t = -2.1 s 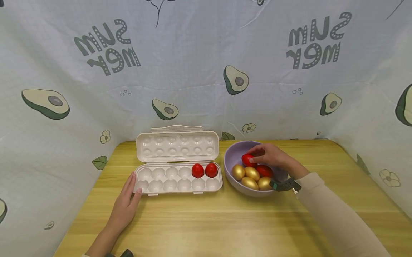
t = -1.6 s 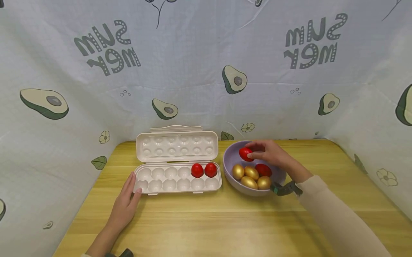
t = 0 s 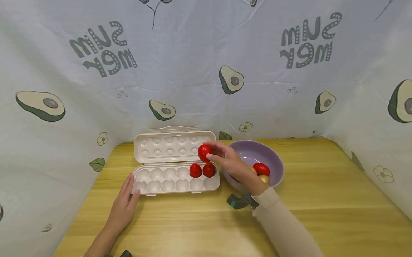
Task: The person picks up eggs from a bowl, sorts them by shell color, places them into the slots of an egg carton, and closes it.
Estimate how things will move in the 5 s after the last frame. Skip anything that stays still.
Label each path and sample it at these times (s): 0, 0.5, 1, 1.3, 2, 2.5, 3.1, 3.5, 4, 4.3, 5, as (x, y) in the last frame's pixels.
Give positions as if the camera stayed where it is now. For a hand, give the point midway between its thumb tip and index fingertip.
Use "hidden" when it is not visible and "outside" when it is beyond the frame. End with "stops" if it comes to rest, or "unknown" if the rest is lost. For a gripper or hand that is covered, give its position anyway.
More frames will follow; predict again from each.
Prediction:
red egg: (205, 153) (196, 154) (190, 157) (186, 161) (183, 168) (183, 169) stops
right hand: (212, 151) (204, 152) (197, 156) (193, 161) (189, 169) (190, 170) (191, 171) (191, 170) (195, 164) (201, 157) (222, 149)

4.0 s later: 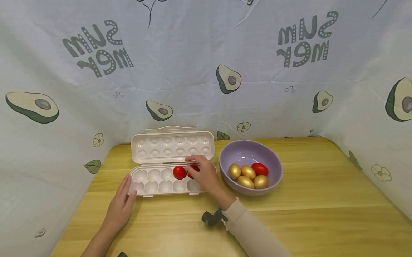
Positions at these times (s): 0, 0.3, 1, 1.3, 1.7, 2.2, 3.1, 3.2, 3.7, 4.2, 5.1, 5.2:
right hand: (193, 164) (199, 158) (220, 149) (233, 148) (247, 149) (261, 152) (266, 163) (265, 163) (263, 166) stops

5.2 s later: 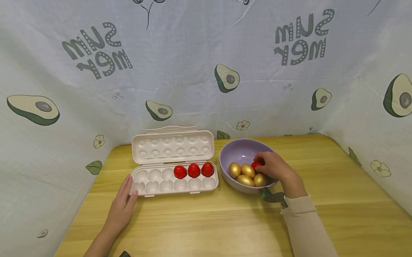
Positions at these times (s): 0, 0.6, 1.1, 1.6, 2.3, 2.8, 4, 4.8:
red egg: (257, 166) (257, 161) (252, 155) (245, 154) (231, 150) (220, 150) (194, 153) (180, 158)
right hand: (263, 166) (263, 162) (258, 156) (251, 153) (237, 149) (227, 150) (201, 152) (187, 157)

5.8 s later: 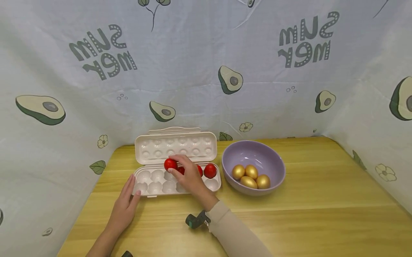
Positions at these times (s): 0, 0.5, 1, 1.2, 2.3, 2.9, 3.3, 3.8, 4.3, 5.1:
red egg: (171, 165) (169, 168) (171, 168) (171, 169) (171, 172) stops
right hand: (175, 165) (174, 168) (175, 168) (176, 169) (176, 172) (176, 171) (175, 169) (178, 166) (188, 161) (211, 158)

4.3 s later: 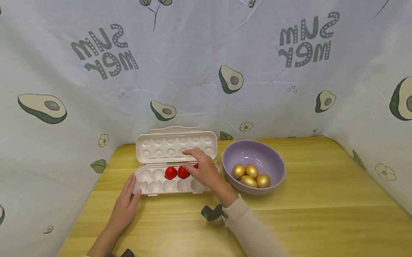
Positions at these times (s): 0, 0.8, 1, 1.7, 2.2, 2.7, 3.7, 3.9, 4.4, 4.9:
right hand: (189, 160) (212, 157) (216, 156) (232, 158) (240, 158) (243, 164) (241, 173) stops

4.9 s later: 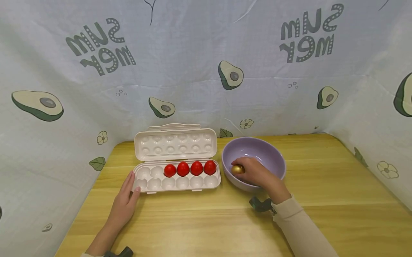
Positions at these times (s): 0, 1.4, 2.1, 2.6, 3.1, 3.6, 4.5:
golden egg: (238, 170) (235, 164) (235, 159) (232, 155) (228, 155) (222, 158) (215, 166)
right hand: (241, 172) (238, 168) (238, 162) (237, 157) (234, 157) (227, 159) (220, 167)

